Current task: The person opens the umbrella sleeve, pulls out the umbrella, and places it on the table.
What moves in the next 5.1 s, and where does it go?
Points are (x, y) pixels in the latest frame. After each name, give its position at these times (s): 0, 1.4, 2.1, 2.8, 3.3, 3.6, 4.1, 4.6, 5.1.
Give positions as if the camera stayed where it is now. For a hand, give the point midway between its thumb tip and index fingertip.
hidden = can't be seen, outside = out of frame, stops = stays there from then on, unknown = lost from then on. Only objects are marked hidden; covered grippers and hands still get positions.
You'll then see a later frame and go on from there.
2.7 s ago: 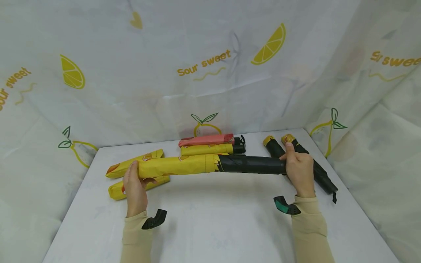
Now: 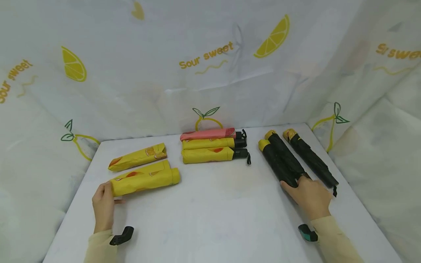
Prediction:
yellow umbrella sleeve: (145, 182) (151, 191) stops
black folded umbrella with yellow tip: (280, 165) (290, 201) stops
left hand: (116, 183) (204, 161) (199, 163) (196, 160) (195, 159) stops
right hand: (297, 187) (239, 160) (242, 163) (249, 158) (253, 157) (255, 157) (258, 156) (261, 156) (263, 155)

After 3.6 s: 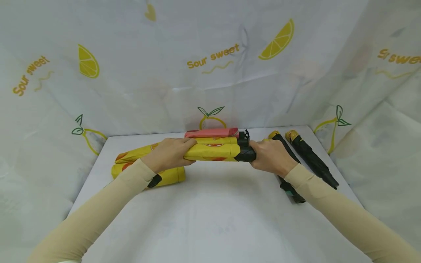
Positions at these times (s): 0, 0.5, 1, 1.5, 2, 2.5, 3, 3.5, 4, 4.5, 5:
yellow umbrella sleeve: (208, 151) (206, 151) (207, 151) (206, 151) (201, 151) (201, 151) (201, 151) (200, 151) (198, 151) (194, 152) (191, 150)
black folded umbrella with pale green tip: (245, 153) (245, 153) (247, 152) (247, 153) (247, 153) (248, 153) (249, 152) (250, 153) (251, 153) (253, 154) (256, 153)
left hand: (198, 156) (197, 157) (196, 157) (196, 156) (193, 156) (193, 156) (193, 156) (192, 157) (190, 156) (187, 156) (184, 155)
right hand: (257, 156) (261, 155) (263, 155) (265, 154) (267, 154) (271, 154) (271, 154) (274, 155) (279, 156) (281, 157) (285, 157)

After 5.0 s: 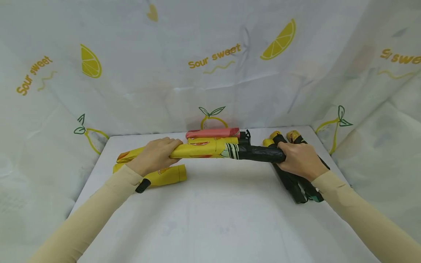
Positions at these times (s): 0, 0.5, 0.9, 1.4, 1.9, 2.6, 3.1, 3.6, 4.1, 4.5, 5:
yellow umbrella sleeve: (191, 150) (187, 150) (184, 151) (161, 150) (148, 154) (160, 159) (147, 157) stops
black folded umbrella with pale green tip: (257, 153) (259, 153) (262, 153) (270, 150) (291, 151) (288, 156) (287, 150) stops
left hand: (185, 155) (182, 155) (177, 155) (155, 157) (144, 164) (159, 161) (174, 145) (193, 131) (201, 140) (200, 144) (201, 146)
right hand: (286, 157) (290, 157) (294, 158) (296, 163) (308, 166) (305, 172) (279, 149) (247, 136) (242, 142) (241, 144) (240, 146)

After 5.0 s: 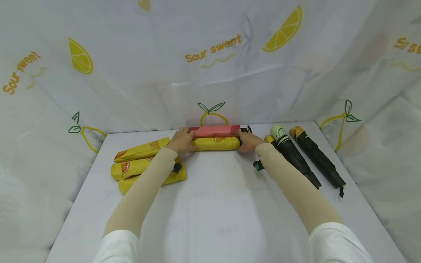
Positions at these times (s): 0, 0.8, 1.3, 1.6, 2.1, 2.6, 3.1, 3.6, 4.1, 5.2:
yellow umbrella sleeve: (214, 144) (215, 147) (213, 154) (214, 159) (216, 162) (217, 162) (215, 161) (215, 157) (213, 157) (210, 157)
black folded umbrella with yellow tip and stripe: (240, 142) (238, 146) (241, 153) (245, 159) (249, 162) (251, 162) (251, 161) (251, 158) stops
left hand: (201, 144) (201, 150) (197, 158) (197, 164) (198, 166) (199, 168) (196, 166) (194, 162) (191, 159) (185, 161)
right hand: (242, 143) (241, 147) (244, 157) (249, 163) (254, 167) (256, 167) (256, 165) (256, 161) (258, 161) (267, 163)

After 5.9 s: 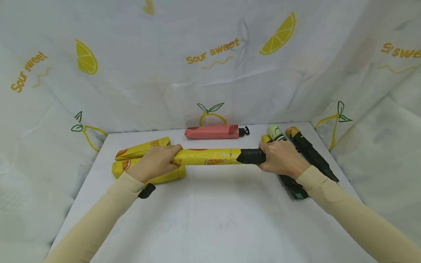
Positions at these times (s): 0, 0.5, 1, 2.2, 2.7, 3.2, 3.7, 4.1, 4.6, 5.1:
yellow umbrella sleeve: (205, 156) (203, 156) (202, 156) (197, 152) (195, 152) (193, 153) (191, 154) stops
black folded umbrella with yellow tip and stripe: (251, 156) (252, 156) (253, 156) (255, 155) (256, 155) (257, 155) (258, 155) (260, 155) (262, 156) (265, 156)
left hand: (182, 161) (181, 160) (180, 160) (177, 158) (176, 157) (172, 158) (170, 158) stops
right hand: (268, 160) (270, 159) (274, 160) (281, 160) (284, 160) (286, 160) (289, 160) (291, 161) (295, 162) (297, 162)

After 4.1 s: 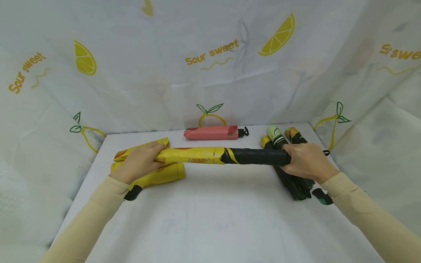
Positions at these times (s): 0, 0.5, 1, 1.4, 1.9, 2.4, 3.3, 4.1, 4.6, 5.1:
yellow umbrella sleeve: (189, 155) (187, 155) (187, 154) (186, 154) (183, 156) (175, 155) (150, 148) (151, 150) (153, 152) (155, 151)
black folded umbrella with yellow tip and stripe: (259, 156) (261, 157) (264, 157) (265, 157) (266, 158) (271, 153) (308, 145) (307, 151) stops
left hand: (168, 159) (168, 159) (168, 158) (166, 158) (163, 159) (156, 157) (134, 159) (135, 158) (141, 155) (147, 146)
right hand: (291, 162) (294, 163) (296, 163) (296, 162) (297, 162) (305, 165) (325, 175) (320, 180) (318, 178) (322, 172)

